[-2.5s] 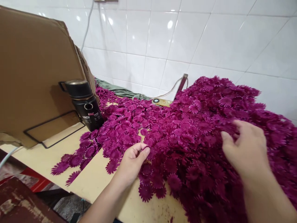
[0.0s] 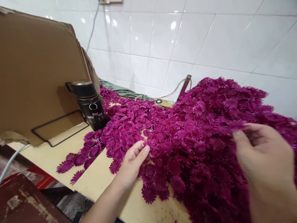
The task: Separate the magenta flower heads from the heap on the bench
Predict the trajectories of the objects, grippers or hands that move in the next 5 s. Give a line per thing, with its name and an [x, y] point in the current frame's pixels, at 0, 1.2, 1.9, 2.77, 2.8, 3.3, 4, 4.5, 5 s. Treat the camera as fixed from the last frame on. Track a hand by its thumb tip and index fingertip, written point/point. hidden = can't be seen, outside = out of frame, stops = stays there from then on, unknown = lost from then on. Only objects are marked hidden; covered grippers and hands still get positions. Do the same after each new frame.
small stack of magenta flower heads: [149, 144] [165, 150] [164, 153] [169, 160] [169, 159] [175, 163] [145, 126] hidden hidden
magenta flower head: [233, 127] [180, 140] hidden hidden hidden hidden hidden hidden hidden
small stack of magenta flower heads: hidden hidden hidden hidden hidden hidden hidden [149, 129] [173, 164]
left hand: [152, 148]/[149, 153] [166, 157]/[165, 146] [170, 153]/[161, 162] [174, 161]/[169, 168] [173, 159]/[168, 167] [177, 154]/[167, 175] [147, 133]/[146, 130] [151, 130]/[149, 134] [176, 165]/[181, 174]
right hand: [235, 131]/[237, 128] [187, 148]/[185, 146] [172, 160]/[171, 158] [237, 149]/[234, 140] [225, 151]/[222, 143] [178, 159]/[178, 166] [235, 160]/[230, 156] [195, 164]/[191, 157] [175, 166]/[167, 165]

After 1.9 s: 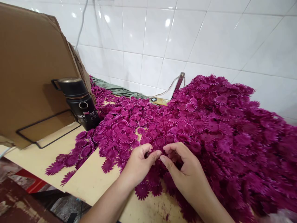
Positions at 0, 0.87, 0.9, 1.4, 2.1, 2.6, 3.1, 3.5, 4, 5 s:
small stack of magenta flower heads: [157, 151] [162, 157] [161, 156] [167, 160] [140, 125] hidden hidden hidden hidden hidden
small stack of magenta flower heads: hidden hidden hidden hidden hidden [143, 127] [166, 161] outside outside [186, 153]
left hand: [162, 150]/[154, 159] [166, 157]/[162, 165] [165, 155]/[160, 164] [168, 151]/[159, 171] [142, 131]/[141, 129] [145, 128]/[143, 132] [168, 162]/[174, 170] [175, 181]/[180, 173] [168, 183]/[172, 177] [193, 159]/[191, 161]
right hand: [164, 157]/[163, 155] [226, 143]/[224, 135] [214, 146]/[212, 138] [170, 155]/[170, 162] [224, 154]/[220, 151] [186, 159]/[183, 153] [167, 163]/[159, 162] outside/[280, 196] outside [188, 150]/[187, 162]

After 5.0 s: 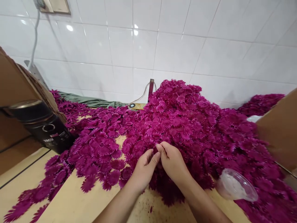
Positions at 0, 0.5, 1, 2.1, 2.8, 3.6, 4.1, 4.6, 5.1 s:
small stack of magenta flower heads: [157, 149] [153, 146] [146, 160] [148, 145] [154, 150] [151, 152] [153, 153] [144, 151] [145, 149]
left hand: [161, 152]/[162, 154] [148, 151]/[152, 142] [131, 128]/[131, 132] [144, 134]/[144, 136] [154, 154]/[155, 145] [148, 148]/[152, 154] [140, 142]/[140, 134] [145, 149]/[143, 156] [146, 143]/[142, 156]
right hand: [158, 146]/[159, 156] [152, 146]/[154, 154] [148, 158]/[144, 158] [151, 149]/[150, 150] [157, 147]/[162, 157] [152, 151]/[149, 157] [155, 151]/[154, 150] [153, 153]/[153, 149] [144, 155]/[142, 143]

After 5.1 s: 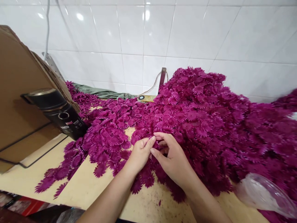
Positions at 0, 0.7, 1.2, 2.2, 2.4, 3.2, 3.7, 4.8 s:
small stack of magenta flower heads: [155, 142] [145, 147] [147, 140] [151, 142] [154, 142] [149, 143] [147, 149] [150, 144]
left hand: [157, 137]/[152, 149] [151, 145]/[147, 152] [150, 134]/[150, 145] [153, 139]/[152, 147] [155, 141]/[155, 150] [155, 147]/[154, 152] [151, 150]/[150, 157] [148, 143]/[149, 156]
right hand: [154, 149]/[153, 136] [186, 117]/[184, 111] [152, 143]/[148, 142] [150, 148]/[147, 137] [154, 143]/[149, 142] [155, 143]/[151, 141] [181, 118]/[179, 113] [150, 146]/[147, 149]

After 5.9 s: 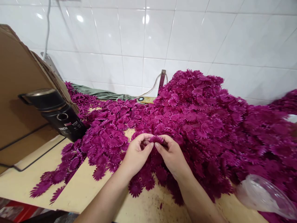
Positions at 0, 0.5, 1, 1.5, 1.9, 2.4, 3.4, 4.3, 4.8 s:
small stack of magenta flower heads: [155, 140] [157, 143] [159, 144] [152, 159] [150, 143] [149, 140] [148, 143] [150, 145] [153, 141]
left hand: [154, 144]/[155, 139] [158, 148]/[160, 140] [161, 147]/[163, 144] [139, 126]/[136, 133] [156, 141]/[152, 145] [150, 134]/[146, 148] [149, 134]/[144, 149] [157, 144]/[154, 149] [156, 139]/[152, 146]
right hand: [155, 142]/[154, 140] [157, 142]/[165, 155] [160, 141]/[160, 152] [158, 151]/[166, 165] [162, 141]/[164, 128] [149, 145]/[148, 138] [175, 123]/[178, 118] [189, 116]/[188, 113] [151, 146]/[149, 139]

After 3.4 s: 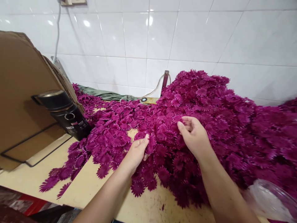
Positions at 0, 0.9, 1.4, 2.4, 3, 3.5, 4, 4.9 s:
left hand: [152, 134]/[146, 149] [159, 144]/[156, 150] [158, 139]/[154, 146] [154, 144]/[154, 146] [150, 134]/[151, 150] [149, 140]/[146, 148] [151, 134]/[151, 149] [149, 142]/[151, 146]
right hand: [177, 123]/[181, 119] [192, 116]/[191, 114] [154, 146]/[152, 139] [176, 124]/[177, 123] [152, 140]/[148, 138] [177, 125]/[177, 115] [151, 143]/[148, 141] [156, 142]/[151, 135]

